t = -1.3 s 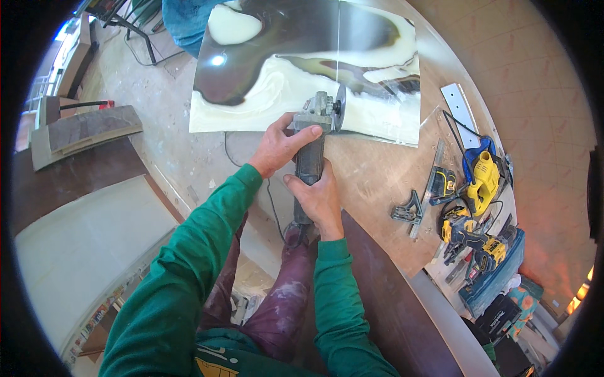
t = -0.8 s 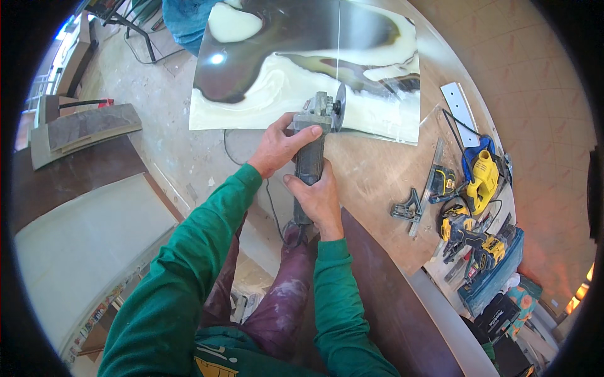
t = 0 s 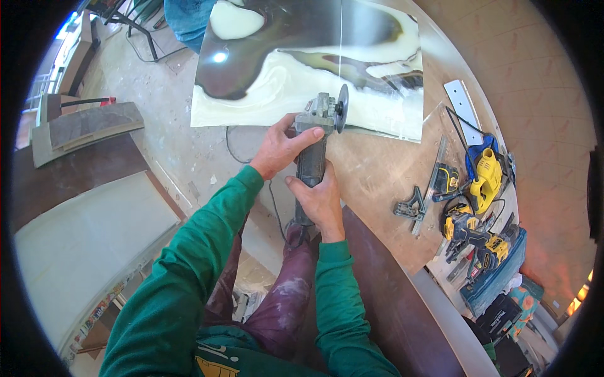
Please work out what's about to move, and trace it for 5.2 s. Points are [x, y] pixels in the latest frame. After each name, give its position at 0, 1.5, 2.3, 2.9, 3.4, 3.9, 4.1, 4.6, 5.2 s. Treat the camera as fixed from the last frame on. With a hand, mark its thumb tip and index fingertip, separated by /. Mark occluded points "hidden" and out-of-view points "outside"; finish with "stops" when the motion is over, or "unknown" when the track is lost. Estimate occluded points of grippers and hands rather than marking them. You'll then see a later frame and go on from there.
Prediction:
grey corded angle grinder: [312, 152] [311, 160] [312, 168] [313, 163] [316, 160] [312, 163] stops
left hand: [320, 131]/[307, 119] [320, 140]/[308, 127] [318, 149]/[307, 132] [318, 142]/[307, 130] [322, 140]/[311, 124] [319, 143]/[307, 128] stops
right hand: [289, 177]/[313, 160] [288, 186]/[312, 166] [288, 194]/[313, 174] [290, 188]/[313, 171] [292, 187]/[318, 165] [290, 189]/[314, 169] [291, 190]/[312, 172] stops

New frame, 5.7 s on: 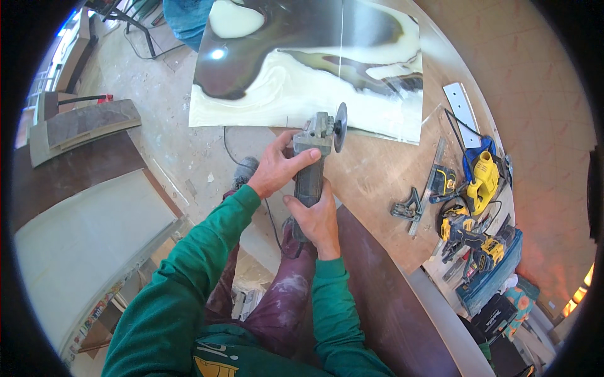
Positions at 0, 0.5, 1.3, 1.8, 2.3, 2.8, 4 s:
grey corded angle grinder: [311, 171] [309, 165] [312, 135] [315, 98] [317, 60] [320, 40] [324, 17]
left hand: [318, 153]/[305, 135] [316, 146]/[304, 131] [320, 111]/[306, 105] [322, 73]/[309, 77] [323, 37]/[311, 44] [326, 16]/[314, 26] outside/[317, 11]
right hand: [287, 196]/[310, 177] [288, 191]/[311, 171] [288, 160]/[312, 143] [290, 122]/[313, 114] [294, 81]/[314, 78] [298, 59]/[315, 56] [302, 30]/[314, 31]

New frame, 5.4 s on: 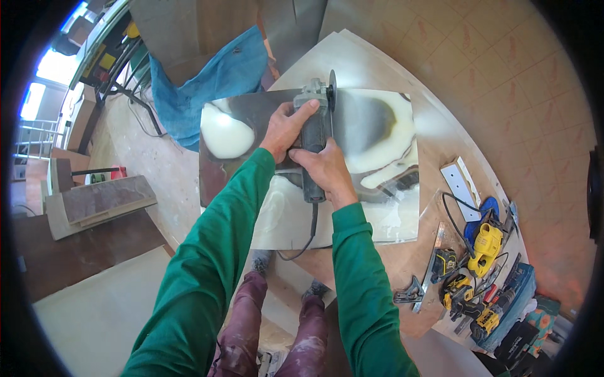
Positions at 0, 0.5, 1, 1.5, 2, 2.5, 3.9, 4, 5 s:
grey corded angle grinder: [314, 127] [312, 120] [311, 130] [312, 140] [311, 135] [310, 132] stops
left hand: [315, 102]/[303, 110] [312, 95]/[297, 105] [313, 108]/[298, 114] [315, 116]/[301, 122] [313, 110]/[300, 119] [312, 107]/[299, 117] stops
right hand: [295, 153]/[310, 144] [291, 144]/[306, 138] [292, 157]/[308, 147] [292, 167]/[311, 155] [293, 161]/[311, 150] [292, 157]/[310, 151] stops

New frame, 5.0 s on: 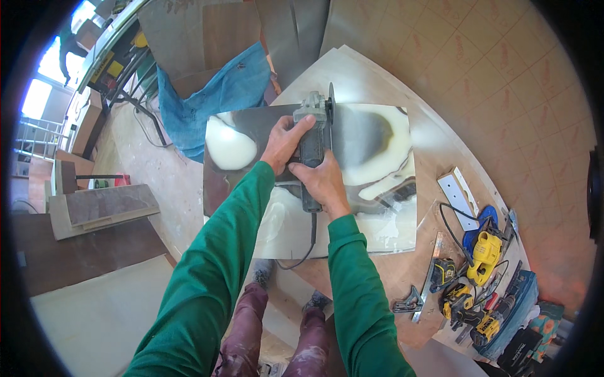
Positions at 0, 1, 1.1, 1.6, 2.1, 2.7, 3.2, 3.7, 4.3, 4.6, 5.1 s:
grey corded angle grinder: [312, 141] [320, 143] [316, 143] [313, 150] [313, 149] [312, 145] [313, 145] [313, 156] [314, 153] stops
left hand: [311, 118]/[302, 123] [321, 120]/[305, 126] [318, 120]/[304, 126] [315, 127]/[302, 134] [315, 125]/[301, 132] [314, 122]/[298, 132] [313, 119]/[300, 134] [315, 131]/[301, 143] [316, 129]/[300, 141] [315, 127]/[300, 140] [316, 123]/[302, 139]
right hand: [293, 165]/[314, 155] [298, 165]/[313, 159] [296, 166]/[312, 156] [293, 174]/[311, 164] [293, 173]/[313, 165] [292, 169]/[308, 161] [294, 167]/[309, 159] [292, 180]/[312, 170] [293, 177]/[309, 168] [294, 175]/[310, 167] [294, 171]/[305, 164]

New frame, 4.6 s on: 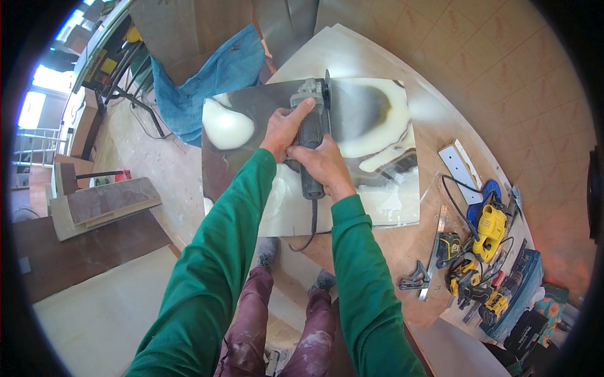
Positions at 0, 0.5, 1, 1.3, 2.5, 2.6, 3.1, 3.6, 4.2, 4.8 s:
grey corded angle grinder: [311, 127] [311, 124] [311, 129] [310, 138] [311, 131] [311, 130] [311, 128] [311, 143] [311, 143] [311, 138]
left hand: [312, 101]/[298, 117] [312, 97]/[299, 116] [312, 104]/[297, 120] [313, 113]/[297, 126] [313, 105]/[297, 120] [313, 105]/[298, 120] [312, 103]/[297, 119] [313, 119]/[298, 130] [313, 119]/[298, 131] [313, 113]/[299, 128]
right hand: [292, 150]/[308, 142] [292, 146]/[303, 140] [291, 154]/[309, 145] [290, 163]/[310, 151] [291, 154]/[309, 147] [293, 155]/[309, 145] [292, 152]/[305, 145] [293, 169]/[310, 157] [292, 169]/[311, 159] [291, 163]/[309, 154]

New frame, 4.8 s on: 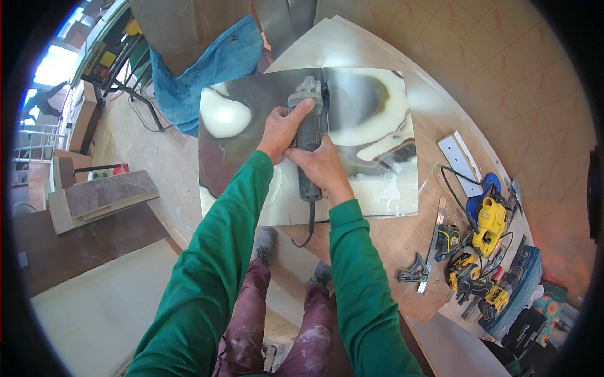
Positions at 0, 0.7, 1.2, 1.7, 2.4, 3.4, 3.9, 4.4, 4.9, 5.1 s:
grey corded angle grinder: [309, 127] [309, 123] [308, 129] [309, 142] [309, 137] [309, 128] [309, 130] [310, 146] stops
left hand: [310, 102]/[297, 117] [310, 97]/[295, 114] [310, 103]/[296, 118] [311, 118]/[295, 128] [311, 111]/[296, 124] [310, 103]/[296, 119] [308, 102]/[296, 118] [314, 121]/[296, 131] [308, 118]/[296, 131] [309, 116]/[297, 130]
right hand: [288, 151]/[307, 143] [289, 146]/[306, 138] [288, 153]/[308, 145] [287, 168]/[309, 157] [289, 161]/[307, 152] [289, 153]/[307, 144] [289, 153]/[306, 144] [287, 169]/[308, 156] stops

